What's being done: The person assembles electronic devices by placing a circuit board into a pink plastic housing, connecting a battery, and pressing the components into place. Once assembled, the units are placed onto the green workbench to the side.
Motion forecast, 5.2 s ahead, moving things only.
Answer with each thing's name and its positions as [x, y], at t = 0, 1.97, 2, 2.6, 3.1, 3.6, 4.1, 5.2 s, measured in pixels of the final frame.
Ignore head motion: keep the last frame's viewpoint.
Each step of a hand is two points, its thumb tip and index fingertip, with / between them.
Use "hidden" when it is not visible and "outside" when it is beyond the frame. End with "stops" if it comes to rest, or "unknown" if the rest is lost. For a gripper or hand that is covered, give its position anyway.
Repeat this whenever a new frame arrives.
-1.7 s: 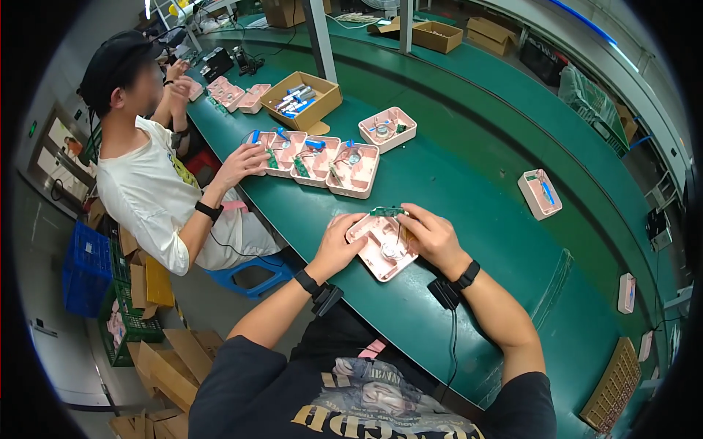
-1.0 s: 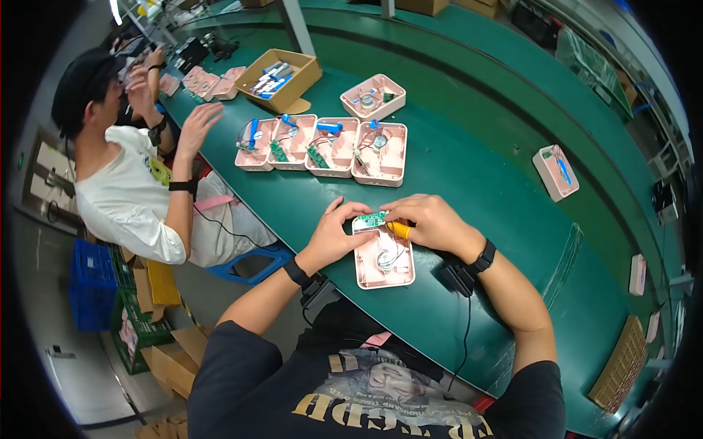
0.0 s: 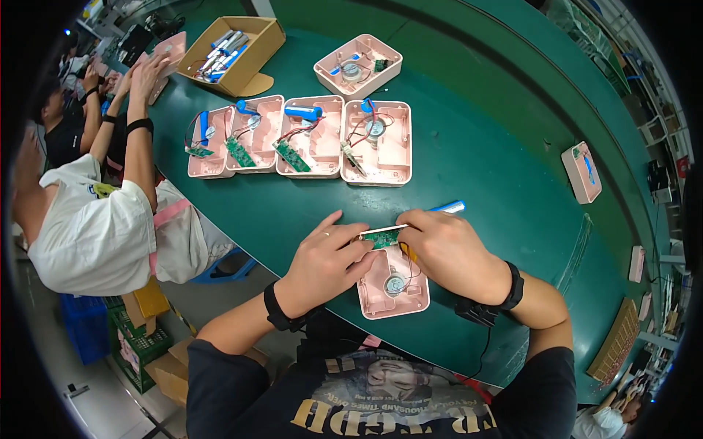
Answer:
pink plastic housing: [392, 274] [394, 256] [394, 255] [393, 252] [394, 256] [391, 259] [391, 260] [384, 259]
green circuit board: [380, 238] [372, 230] [372, 229] [370, 227] [379, 229] [363, 232] [356, 231] [356, 234]
blue cylindrical battery: [448, 209] [448, 209] [448, 209] [418, 201] [414, 205] [406, 210] [419, 233] [414, 216]
left hand: [373, 256]/[366, 247] [368, 254]/[363, 249] [368, 253]/[363, 249] [367, 250]/[360, 249] [368, 254]/[362, 252] [368, 261]/[361, 245] [381, 265]/[384, 247] [363, 275]/[357, 254]
right hand: [412, 249]/[407, 241] [411, 260]/[409, 236] [412, 259]/[410, 236] [415, 244]/[412, 231] [408, 263]/[401, 248] [429, 224]/[419, 202] [417, 245]/[392, 214] [414, 229]/[396, 203]

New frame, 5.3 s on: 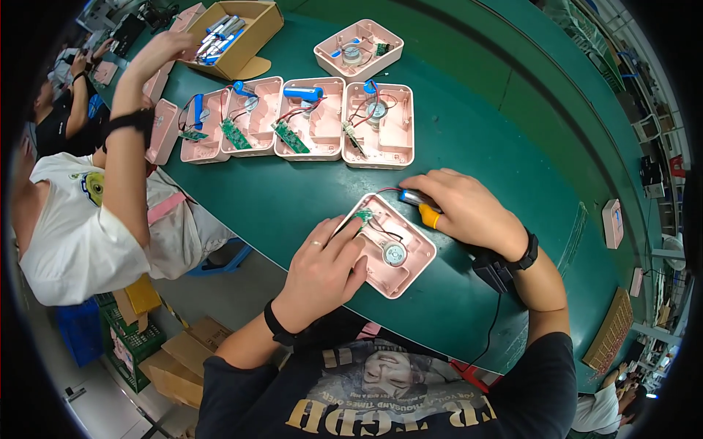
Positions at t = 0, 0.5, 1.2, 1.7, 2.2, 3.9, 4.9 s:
pink plastic housing: [388, 246] [365, 245] [341, 256] [355, 241] [365, 243] [272, 240] [248, 229]
green circuit board: [360, 218] [350, 221] [355, 225] [352, 219] [352, 215] [313, 213] [290, 211]
blue cylindrical battery: [417, 200] [407, 195] [392, 189] [407, 203] [408, 212] [322, 230] [290, 223]
left hand: [363, 258]/[358, 237] [351, 246]/[344, 212] [358, 243]/[351, 208] [350, 240]/[351, 227] [345, 236]/[347, 227] [313, 231]/[312, 224] [290, 230]/[287, 222]
right hand: [426, 209]/[407, 185] [394, 248]/[377, 226] [387, 237]/[380, 228] [415, 202]/[407, 180] [400, 214]/[394, 189] [349, 219]/[334, 205] [327, 220]/[318, 207]

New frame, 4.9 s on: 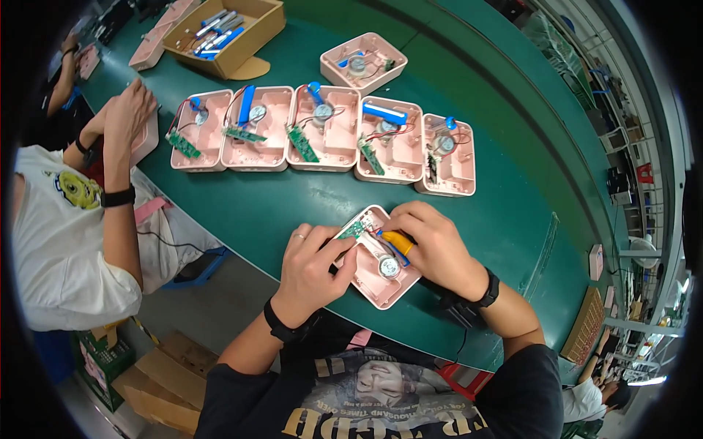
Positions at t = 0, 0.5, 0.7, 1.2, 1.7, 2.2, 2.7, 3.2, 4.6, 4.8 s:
pink plastic housing: [377, 258] [425, 273] [473, 271] [536, 145] [579, 173] stops
pink plastic housing: [446, 156] [446, 156] [446, 156] [447, 184] [379, 243] [373, 249] [374, 249] [385, 257] [387, 250] [381, 250]
green circuit board: [351, 232] [364, 241] [419, 247] hidden hidden hidden hidden hidden hidden hidden
blue cylindrical battery: [393, 248] [426, 255] [475, 250] [545, 146] [583, 177] [583, 177] [583, 177] [583, 177] [583, 177] hidden
green circuit board: [432, 167] [432, 167] [432, 167] [420, 186] [351, 217] [359, 228] [388, 230] [368, 229] [360, 220] [359, 220]
blue cylindrical battery: [450, 123] [450, 123] [450, 123] [455, 151] [408, 231] [415, 201] hidden hidden [416, 200] [416, 200]
left hand: [350, 250]/[350, 243] [366, 285]/[361, 258] [384, 275]/[387, 233] [409, 230]/[412, 202] [334, 233]/[332, 219] [350, 222]/[345, 213] [350, 248]/[339, 218] [355, 246]/[349, 208] [347, 242]/[346, 236] [346, 242]/[346, 235]
right hand: [391, 241]/[384, 228] [390, 304]/[404, 245] [440, 297]/[464, 238] [519, 149]/[544, 137] [410, 248]/[399, 219] [417, 212]/[409, 189] [410, 235]/[403, 222] [394, 235]/[391, 224] [406, 248]/[398, 224] [401, 253]/[396, 228]

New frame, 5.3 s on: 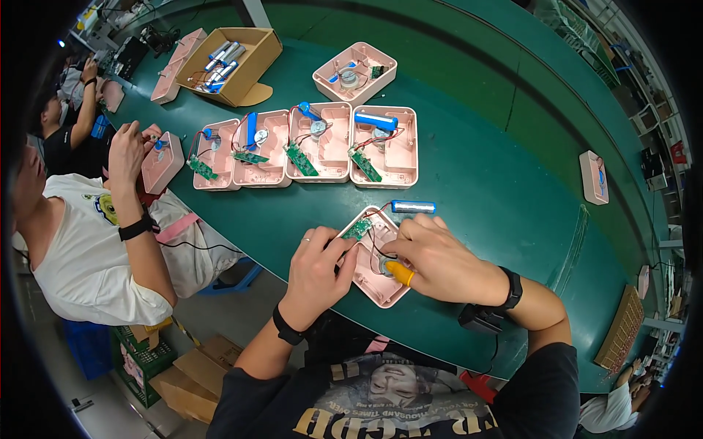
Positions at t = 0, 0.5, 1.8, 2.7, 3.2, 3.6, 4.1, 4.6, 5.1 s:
pink plastic housing: [377, 258] [379, 257] [377, 256] [374, 259] [372, 261] [365, 262] [347, 264] [435, 232] [521, 121]
pink plastic housing: [384, 147] [384, 147] [384, 147] [384, 147] [384, 147] [384, 147] [384, 147] [384, 147] [382, 198]
green circuit board: [356, 230] [356, 231] [354, 231] [353, 232] [353, 232] [350, 235] [337, 235] [409, 220] hidden
blue cylindrical battery: [413, 206] [413, 206] [413, 213] [418, 231] [397, 244] [382, 251] [363, 242] [443, 214] [535, 119]
green circuit board: [366, 167] [366, 167] [366, 167] [366, 167] [366, 167] [366, 167] [366, 167] [366, 167] [352, 195]
blue cylindrical battery: [376, 121] [376, 121] [376, 121] [376, 121] [376, 121] [376, 121] [376, 121] [376, 121] [394, 173]
right hand: [399, 270]/[387, 253] [394, 262]/[383, 255] [416, 222]/[401, 200] [418, 235]/[401, 214] [405, 244]/[383, 225] [392, 251]/[372, 231] [376, 286]/[369, 241] [456, 262]/[445, 205] [513, 130]/[537, 111]

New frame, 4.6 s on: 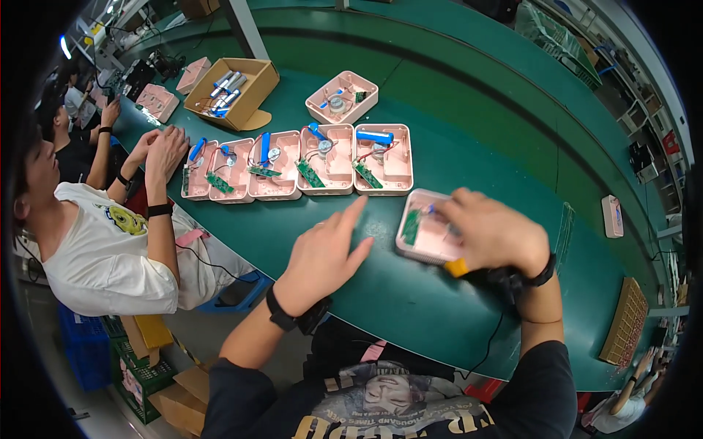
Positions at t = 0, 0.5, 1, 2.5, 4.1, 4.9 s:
pink plastic housing: [433, 227] [509, 130] [513, 148] stops
pink plastic housing: [382, 159] [385, 205] [362, 245] [376, 266] [372, 262] [370, 258]
blue cylindrical battery: [438, 212] [521, 127] [523, 150] stops
green circuit board: [367, 176] [358, 204] [344, 223] [365, 235] [371, 241] [372, 236]
blue cylindrical battery: [375, 137] [395, 184] [384, 243] hidden [412, 205] [412, 205]
left hand: [369, 240]/[359, 204] [365, 251]/[354, 222] [343, 243]/[334, 221] [358, 257]/[356, 226] [363, 256]/[358, 249] [364, 254]/[358, 248]
right hand: [457, 262]/[443, 211] [503, 140]/[523, 121] [395, 250]/[380, 234] [393, 239]/[386, 228] [401, 252]/[396, 240] [400, 248]/[392, 237]

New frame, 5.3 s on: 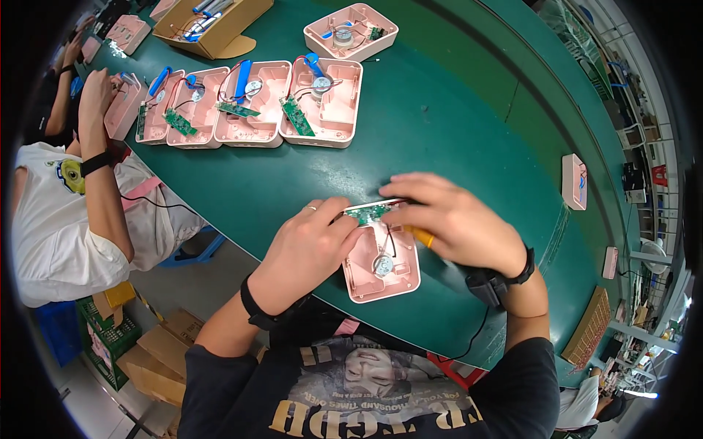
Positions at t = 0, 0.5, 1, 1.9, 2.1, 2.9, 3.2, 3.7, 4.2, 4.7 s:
pink plastic housing: [380, 254] [368, 245] [370, 243] [462, 120] [503, 97] [524, 111] stops
pink plastic housing: [321, 102] [321, 102] [321, 102] [321, 102] [341, 135] [372, 196] [370, 198] [374, 210] [309, 228] [302, 219]
green circuit board: [369, 214] [351, 210] [349, 209] hidden hidden hidden hidden hidden hidden hidden
blue cylindrical battery: [424, 199] [421, 211] [391, 240] [480, 124] [518, 106] [535, 122] stops
green circuit board: [297, 117] [297, 117] [297, 117] [297, 117] [312, 149] [361, 168] [367, 175] [392, 172] [290, 190] [284, 182]
blue cylindrical battery: [314, 66] [314, 66] [314, 66] [314, 66] [333, 96] [418, 161] [402, 159] [418, 152] stops
left hand: [357, 234]/[350, 225] [338, 229]/[332, 223] [340, 227]/[333, 223] [334, 181]/[322, 148] [341, 206]/[330, 172] [346, 186]/[336, 170] [349, 171]/[346, 172] [341, 218]/[329, 176] [296, 211]/[296, 176] [286, 203]/[286, 193]
right hand: [408, 223]/[393, 206] [419, 208]/[405, 190] [394, 226]/[381, 209] [480, 159]/[483, 158] [508, 123]/[509, 116] [419, 168]/[409, 144] [416, 174]/[408, 152] [413, 186]/[413, 174] [336, 200]/[325, 187] [325, 194]/[316, 182]

